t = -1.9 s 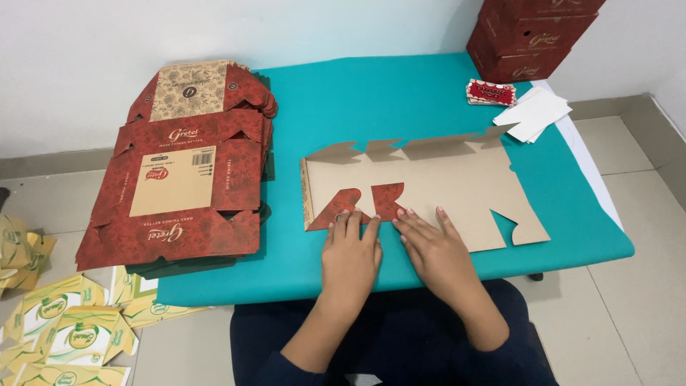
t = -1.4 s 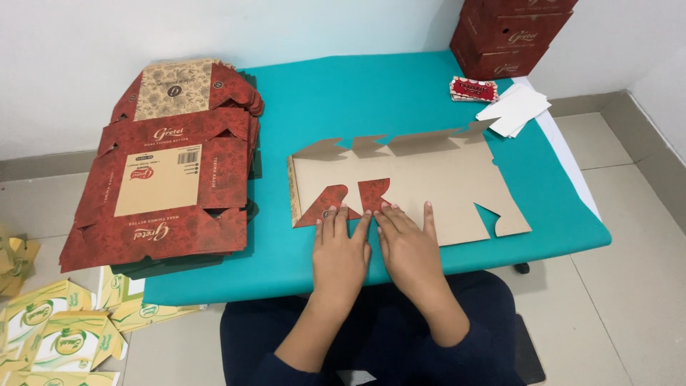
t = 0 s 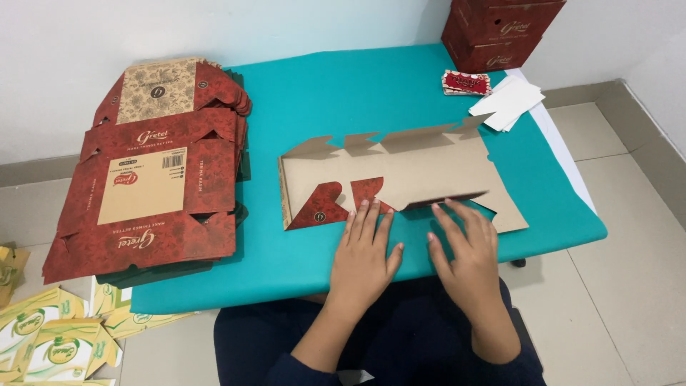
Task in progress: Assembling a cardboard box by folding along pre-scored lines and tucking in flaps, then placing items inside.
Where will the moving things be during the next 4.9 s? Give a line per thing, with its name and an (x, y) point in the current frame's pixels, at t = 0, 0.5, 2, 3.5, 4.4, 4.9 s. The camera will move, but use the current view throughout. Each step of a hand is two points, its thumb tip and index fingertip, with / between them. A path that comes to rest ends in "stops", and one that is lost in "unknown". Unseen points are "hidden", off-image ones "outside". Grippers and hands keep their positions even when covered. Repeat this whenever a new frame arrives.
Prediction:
red and tan cardboard box: (397, 180) (396, 181) (395, 180) (387, 181) (393, 178) (376, 171)
left hand: (401, 244)/(391, 212) (410, 228)/(404, 205) (440, 238)/(425, 197) (467, 225)/(472, 198) (460, 212)/(463, 201) (424, 188)/(423, 178)
right hand: (432, 233)/(432, 207) (415, 223)/(409, 204) (447, 209)/(447, 199) (478, 211)/(476, 194) (502, 197)/(523, 168) (456, 184)/(457, 172)

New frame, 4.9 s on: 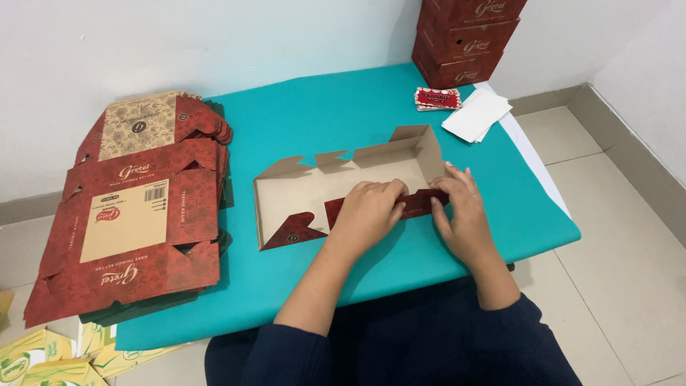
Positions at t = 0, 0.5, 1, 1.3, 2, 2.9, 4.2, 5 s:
red and tan cardboard box: (354, 191) (355, 191) (356, 190) (355, 191) (356, 192) (364, 189) (368, 182) (368, 179)
left hand: (401, 205)/(399, 195) (399, 211)/(401, 199) (401, 210)/(402, 200) (402, 210)/(402, 200) (406, 206)/(407, 183) (369, 218)/(371, 216) (374, 213)/(379, 211) (392, 206)/(397, 204)
right hand: (431, 199)/(430, 187) (441, 197)/(441, 189) (447, 195)/(446, 185) (439, 197)/(432, 190) (426, 204)/(417, 195) (423, 206)/(418, 198) (426, 204)/(420, 200) (429, 205)/(420, 199)

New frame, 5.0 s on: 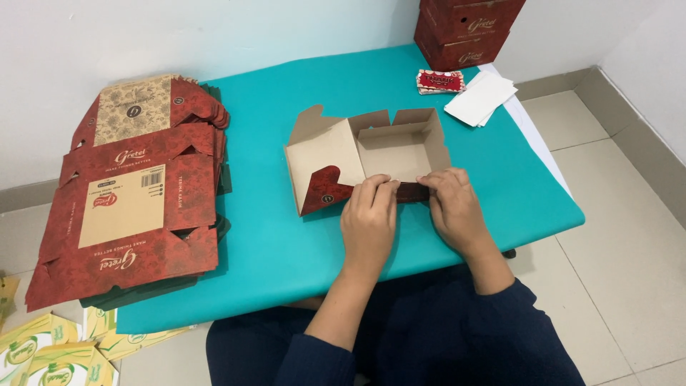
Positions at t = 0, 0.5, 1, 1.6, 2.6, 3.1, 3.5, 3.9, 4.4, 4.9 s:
red and tan cardboard box: (367, 161) (368, 156) (359, 154) (348, 155) (351, 135) stops
left hand: (391, 189)/(396, 186) (398, 191)/(404, 186) (402, 206)/(404, 189) (343, 190)/(319, 183) (348, 191)/(346, 176) (342, 193)/(349, 166) (343, 192)/(353, 166) (342, 193)/(355, 164) (343, 192)/(356, 165) (349, 195)/(346, 178)
right hand: (429, 188)/(420, 182) (428, 189)/(419, 183) (402, 205)/(397, 200) (402, 214)/(379, 192) (374, 169)/(376, 154) (382, 163)/(385, 157) (382, 162)/(386, 156) (380, 165)/(384, 159) (374, 173)/(367, 165) (371, 178)/(360, 167)

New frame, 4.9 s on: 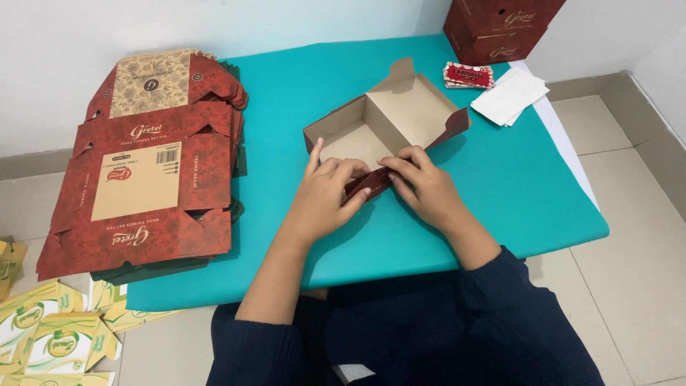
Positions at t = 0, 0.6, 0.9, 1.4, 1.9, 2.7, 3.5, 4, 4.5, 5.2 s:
red and tan cardboard box: (381, 131) (380, 131) (380, 131) (380, 131) (381, 130) (369, 156) stops
white paper napkin: (510, 95) (510, 95) (510, 95) (510, 95) (510, 95) (510, 95) (473, 81) (349, 183) (378, 196) (378, 196)
red thank-you card: (468, 74) (468, 74) (468, 74) (468, 74) (468, 74) (468, 74) (468, 74) (468, 74) (460, 72) (458, 48)
left hand: (369, 191)/(368, 173) (355, 178)/(346, 184) (357, 178)/(349, 184) (371, 184)/(361, 182) (378, 181)/(368, 178) (328, 150)/(320, 133) (331, 156)/(328, 144) stops
right hand: (392, 175)/(382, 163) (396, 174)/(381, 162) (394, 173)/(384, 166) (395, 174)/(386, 166) (397, 172)/(384, 163) (461, 122)/(447, 106) (479, 90)/(480, 83) (345, 187)/(342, 180) (474, 69)/(472, 59) (472, 56)/(469, 53)

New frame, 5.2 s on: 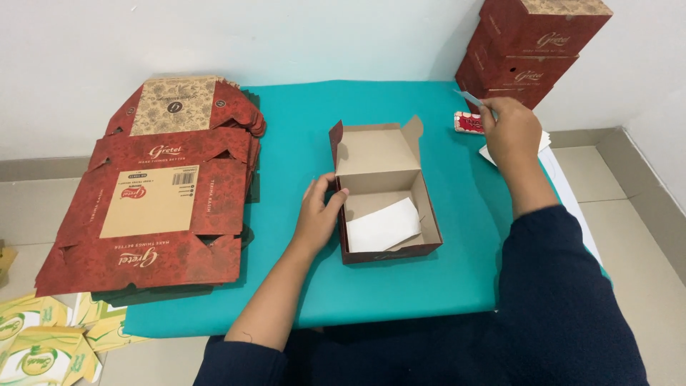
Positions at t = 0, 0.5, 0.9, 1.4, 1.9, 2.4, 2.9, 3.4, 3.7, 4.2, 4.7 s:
red and tan cardboard box: (384, 195) (385, 199) (390, 196) (394, 208) (394, 212) (395, 212) (394, 214) (394, 216) (392, 214) (390, 220) (399, 218)
red thank-you card: (473, 101) (371, 228) (371, 228) (371, 228) (371, 228) (371, 228) (371, 228) (371, 228) (371, 228) (371, 228) hidden
left hand: (345, 189)/(342, 181) (342, 190)/(341, 180) (329, 184)/(344, 172) (357, 207)/(340, 161) (353, 207)/(343, 164) (350, 206)/(343, 164) (354, 207)/(343, 165) (355, 208)/(344, 164) (351, 206)/(334, 196) (336, 220)/(339, 182) (356, 250)/(356, 194)
right hand: (485, 109)/(482, 105) (387, 188)/(390, 189) (450, 135)/(435, 122) (435, 183)/(433, 161) (434, 193)/(433, 167) (434, 190)/(433, 169) (432, 200)/(433, 179) (431, 202)/(431, 181) (431, 201)/(432, 180) (426, 213)/(430, 173) (447, 240)/(453, 189)

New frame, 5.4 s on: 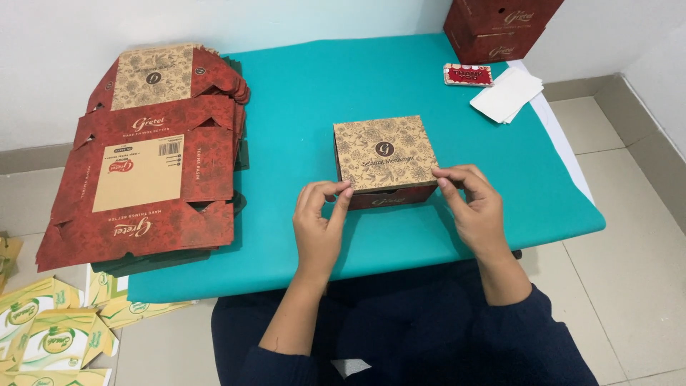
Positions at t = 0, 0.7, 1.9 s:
red and tan cardboard box: (386, 163) (383, 162) outside
left hand: (350, 190)/(347, 189) (358, 200)/(350, 190) (393, 228)/(394, 222)
right hand: (438, 178)/(435, 170) (423, 198)/(428, 180) outside

